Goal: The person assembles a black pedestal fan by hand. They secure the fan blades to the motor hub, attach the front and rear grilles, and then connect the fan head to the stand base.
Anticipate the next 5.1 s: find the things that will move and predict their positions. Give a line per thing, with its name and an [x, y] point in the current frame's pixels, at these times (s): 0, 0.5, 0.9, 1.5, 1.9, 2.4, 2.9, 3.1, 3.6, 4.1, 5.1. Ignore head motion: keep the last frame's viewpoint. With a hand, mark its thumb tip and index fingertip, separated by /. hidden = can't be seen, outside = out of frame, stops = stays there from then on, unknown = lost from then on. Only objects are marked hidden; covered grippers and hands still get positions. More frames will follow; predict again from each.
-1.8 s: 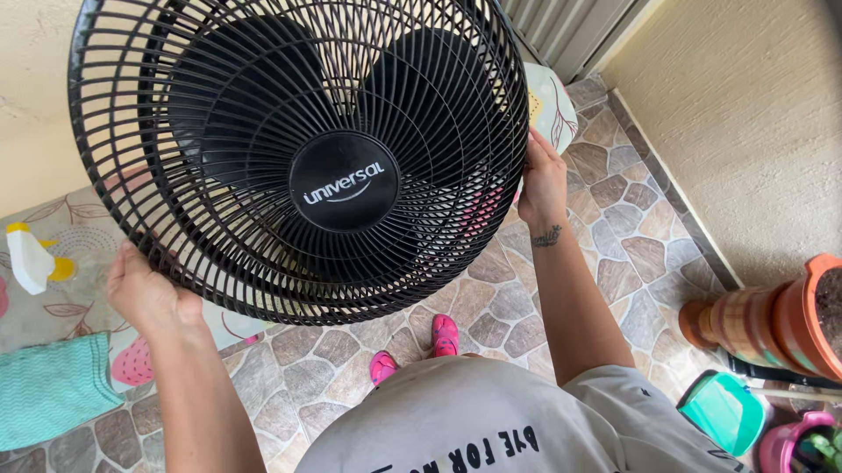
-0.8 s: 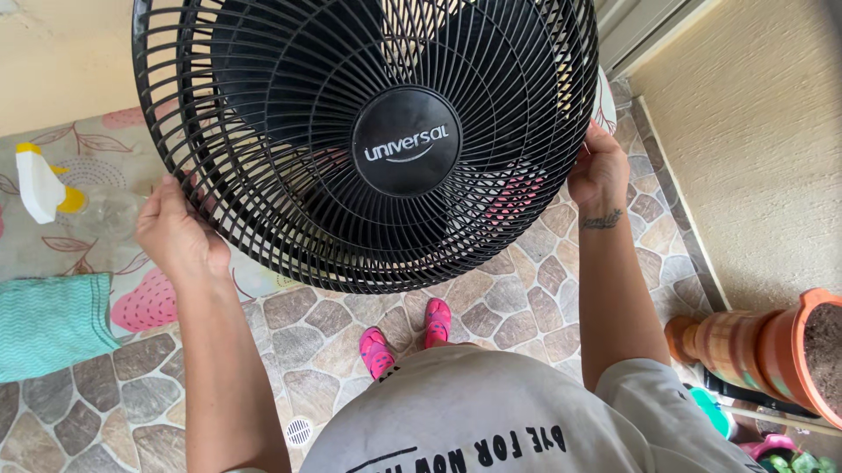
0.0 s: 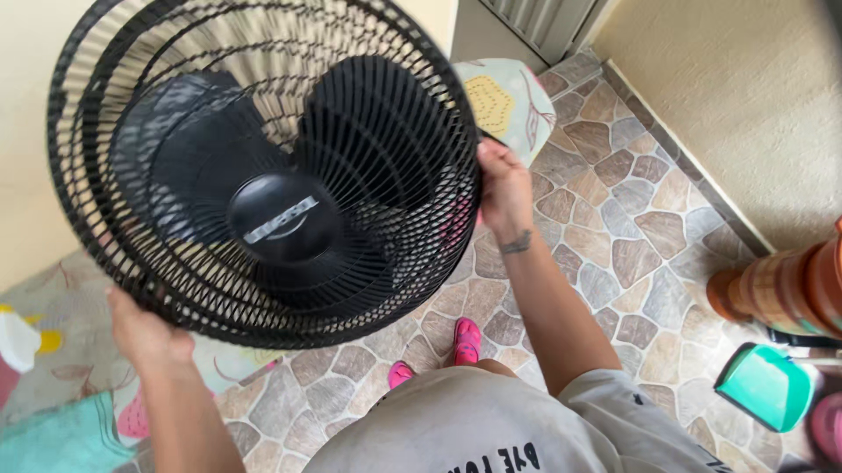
black front fan grille with Universal logo: [276, 197] [309, 135] [392, 85] [417, 81] [370, 90] [324, 75] [362, 72] [362, 75] [355, 61] [316, 45] [367, 27]
left hand: [110, 286]/[133, 263] [378, 179]/[346, 135] [497, 162]/[490, 97] [499, 160]/[487, 99] [463, 160]/[448, 108] [329, 207]/[264, 222] [309, 161]/[290, 181] [311, 152]/[311, 177] [289, 159]/[293, 190] [285, 192]/[283, 199] [274, 153]/[267, 146]
right hand: [484, 148]/[478, 140] [479, 150]/[488, 134] [490, 143]/[498, 115] [492, 142]/[506, 112] [486, 170]/[476, 155] [492, 163]/[478, 157] [504, 124]/[491, 119] [504, 124]/[488, 121] [509, 110]/[485, 115] [493, 25]/[478, 37] [544, 42]/[542, 34]

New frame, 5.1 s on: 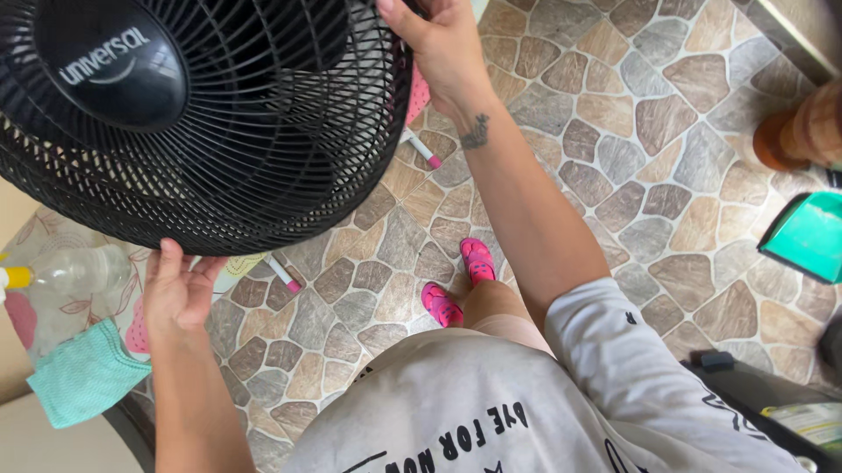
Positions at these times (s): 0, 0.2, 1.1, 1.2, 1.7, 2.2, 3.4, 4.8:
black front fan grille with Universal logo: [158, 89] [153, 72] [138, 86] [140, 86] [132, 95] [147, 125] [183, 120] [179, 133]
left hand: [168, 242]/[173, 226] [162, 225]/[167, 211] [170, 243]/[172, 221] [170, 246]/[173, 225] [162, 253]/[168, 230] [151, 283]/[156, 256] [7, 243]/[11, 208] [143, 172]/[28, 162]
right hand: [382, 1]/outside outside outside outside [333, 2]/outside [364, 90]/[363, 15] [393, 187]/[402, 157] [409, 192]/[433, 137]

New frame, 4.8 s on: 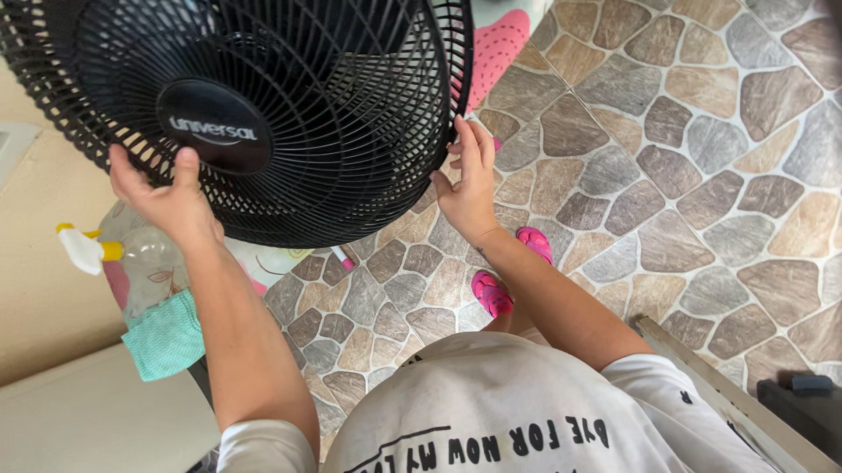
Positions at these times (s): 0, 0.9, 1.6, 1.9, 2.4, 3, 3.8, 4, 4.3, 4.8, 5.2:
black front fan grille with Universal logo: [224, 118] [241, 138] [219, 113] [230, 101] [252, 109] [244, 104] [293, 127] [291, 128] [280, 126] [257, 102] [230, 117]
left hand: [201, 154]/[117, 144] [66, 180]/[117, 159] [63, 175]/[102, 161] [65, 190]/[94, 177] [76, 187]/[100, 175] [69, 196]/[95, 181] [439, 195]/[378, 158] [421, 208]/[368, 163] [411, 215]/[362, 173] [423, 233]/[379, 200] [413, 252]/[373, 229]
right hand: [438, 176]/[461, 118] [412, 199]/[461, 132] [438, 190]/[444, 151] [442, 171]/[457, 145] [439, 169]/[443, 149] [433, 182]/[439, 148] [427, 179]/[423, 152] [424, 179]/[421, 153] [423, 183]/[421, 160] [426, 77]/[434, 25] [395, 21]/outside

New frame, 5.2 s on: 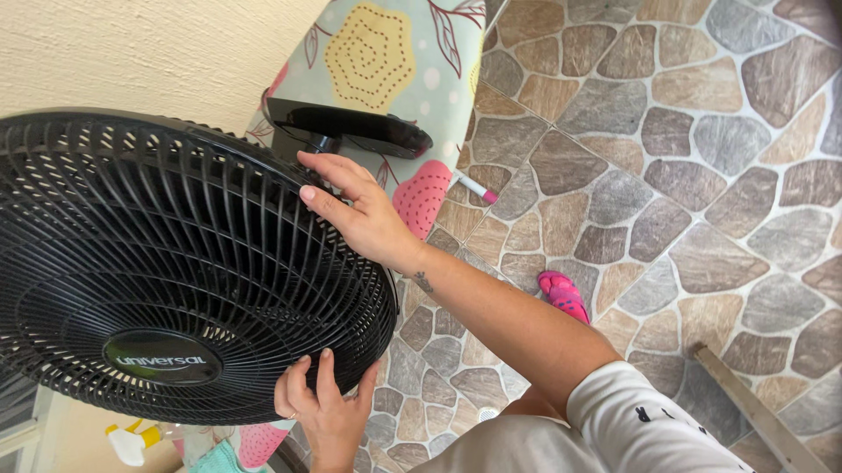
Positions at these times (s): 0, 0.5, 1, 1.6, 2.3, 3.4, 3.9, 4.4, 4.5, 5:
black front fan grille with Universal logo: [174, 302] [185, 297] [255, 304] [196, 300] [188, 301] [211, 292] [213, 274] [222, 269] [221, 266] [214, 267]
left hand: [374, 366]/[327, 357] [193, 397]/[176, 398] [200, 403]/[233, 371] [97, 398]/[139, 355] [51, 381]/[102, 334] [25, 331]/[47, 315] [35, 298]/[77, 275] [32, 288]/[66, 271] [26, 287]/[59, 270] [34, 282]/[47, 270]
right hand: [306, 198]/[301, 158] [305, 201]/[308, 147] [330, 198]/[335, 156] [369, 219]/[364, 187] [389, 298]/[390, 256] [413, 311]/[417, 284] [413, 308]/[417, 281] [421, 306]/[423, 282] stops

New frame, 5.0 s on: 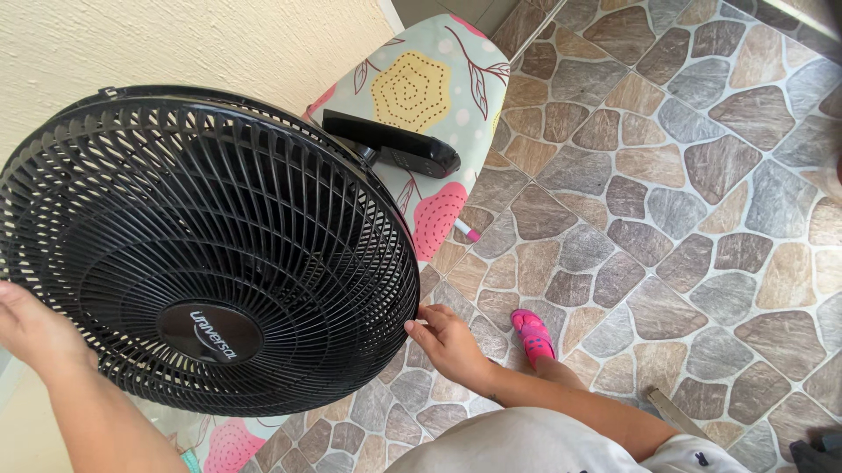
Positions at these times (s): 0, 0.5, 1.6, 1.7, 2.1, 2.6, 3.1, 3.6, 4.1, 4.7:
black front fan grille with Universal logo: [207, 282] [253, 327] [291, 337] [294, 334] [268, 307] [222, 305] [226, 303] [225, 303] [219, 287] [226, 293]
left hand: [9, 288]/[21, 277] [106, 298]/[82, 307] [161, 366]/[160, 359] [164, 359]/[162, 355] [122, 349]/[128, 348] [34, 368]/[52, 347] [35, 356]/[76, 337] [32, 358]/[72, 337] [140, 419]/[158, 407] [285, 406]/[305, 368]
right hand: [409, 327]/[412, 311] [374, 254]/[383, 202] [212, 193]/[212, 171] [227, 172]/[223, 152] [425, 223]/[427, 188] [369, 268]/[394, 199] [354, 263]/[385, 195] [368, 200]/[364, 176] [369, 187]/[366, 173] [355, 176]/[353, 164]

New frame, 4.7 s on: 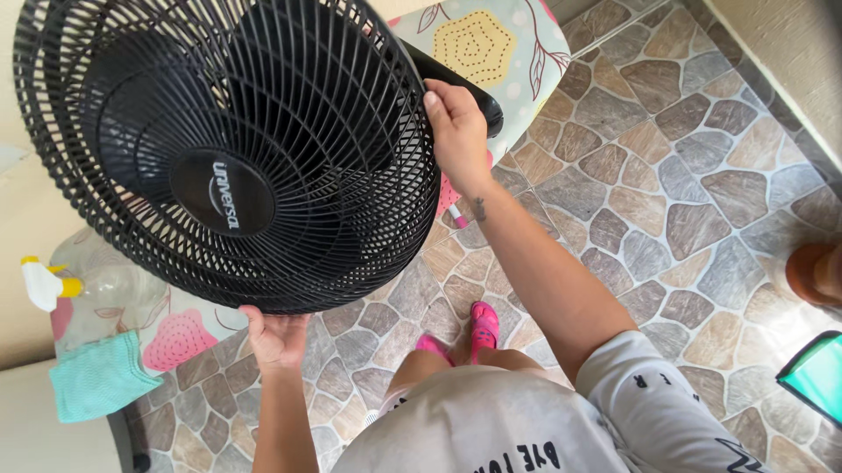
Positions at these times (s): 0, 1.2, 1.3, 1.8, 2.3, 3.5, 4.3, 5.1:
black front fan grille with Universal logo: [226, 168] [262, 218] [263, 216] [262, 201] [230, 164] [246, 124] [239, 135] [248, 128]
left hand: [241, 312]/[267, 281] [207, 273]/[216, 266] [203, 276]/[211, 271] [208, 274]/[202, 270] [213, 283]/[209, 263] [246, 293]/[211, 275] [268, 304]/[230, 271] [288, 298]/[215, 274]
right hand: [428, 97]/[427, 85] [412, 225]/[404, 213] [410, 221]/[402, 209] [388, 188]/[400, 165] [242, 192]/[217, 121] outside [366, 7]/outside outside

